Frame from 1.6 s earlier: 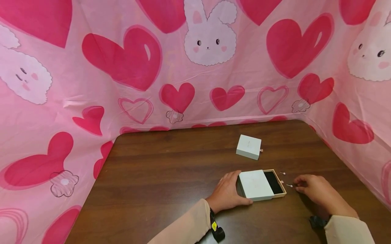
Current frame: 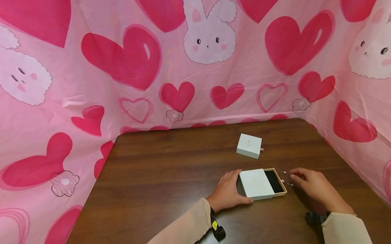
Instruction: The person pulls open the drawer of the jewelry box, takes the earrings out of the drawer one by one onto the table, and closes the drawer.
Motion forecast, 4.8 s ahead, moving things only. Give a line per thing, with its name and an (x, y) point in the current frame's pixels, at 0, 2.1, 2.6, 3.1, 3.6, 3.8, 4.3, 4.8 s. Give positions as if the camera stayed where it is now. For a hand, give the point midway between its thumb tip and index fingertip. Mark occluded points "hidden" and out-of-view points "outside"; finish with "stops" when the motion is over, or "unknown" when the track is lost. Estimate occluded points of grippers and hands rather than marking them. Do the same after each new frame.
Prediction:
right hand: (293, 177) (283, 182) (280, 182) stops

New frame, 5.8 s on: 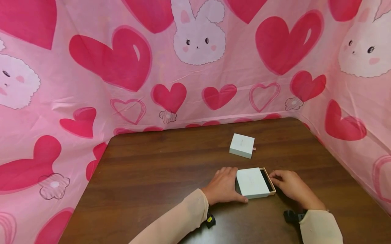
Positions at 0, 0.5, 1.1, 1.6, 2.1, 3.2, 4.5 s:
left hand: (244, 186) (246, 186) (247, 186) (249, 187) (251, 186) stops

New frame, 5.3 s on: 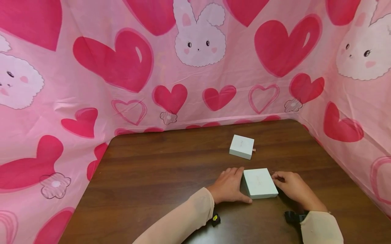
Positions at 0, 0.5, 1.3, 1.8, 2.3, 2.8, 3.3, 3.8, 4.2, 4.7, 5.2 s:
left hand: (249, 185) (246, 185) (232, 182) (219, 181) (209, 181) (200, 181) (195, 183) (188, 181) (195, 170) (220, 157) (228, 155)
right hand: (274, 183) (274, 183) (278, 175) (277, 170) (266, 159) (256, 148) (254, 144) (253, 142) (252, 144) stops

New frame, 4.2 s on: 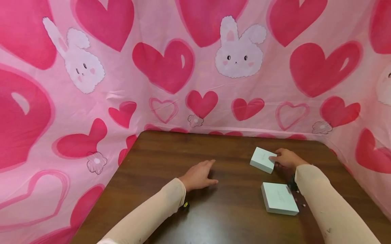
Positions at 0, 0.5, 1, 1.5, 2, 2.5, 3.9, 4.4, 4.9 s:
smaller mint jewelry box with drawer: (263, 160) (263, 160) (263, 160) (262, 160) (256, 160) (251, 161) (232, 165) (226, 167) (220, 170)
left hand: (218, 172) (243, 164) (250, 164) (251, 165) (249, 165) (245, 164) (225, 167) (219, 170) (212, 174)
right hand: (275, 157) (275, 157) (273, 159) (271, 160) (264, 159) (259, 160) (239, 162) (233, 165) (227, 167)

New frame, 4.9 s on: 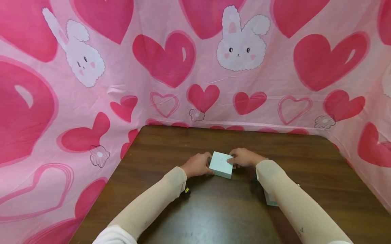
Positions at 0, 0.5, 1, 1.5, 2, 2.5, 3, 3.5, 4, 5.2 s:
smaller mint jewelry box with drawer: (221, 165) (216, 167) (212, 171) (210, 177) (209, 181) stops
left hand: (213, 168) (208, 172) (203, 177) (201, 184) (199, 190) (199, 192) (199, 189) (201, 182) stops
right hand: (229, 162) (223, 164) (219, 168) (215, 173) (214, 178) (214, 179) (214, 177) (221, 180) (221, 185) (222, 188)

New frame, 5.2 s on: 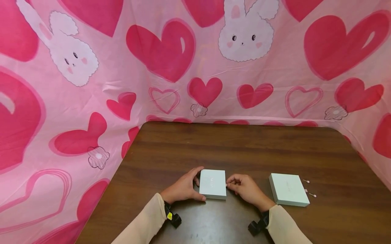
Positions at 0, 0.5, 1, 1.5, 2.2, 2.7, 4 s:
right hand: (227, 188) (227, 188) (230, 188) (232, 188) (240, 189) (241, 189) (242, 186)

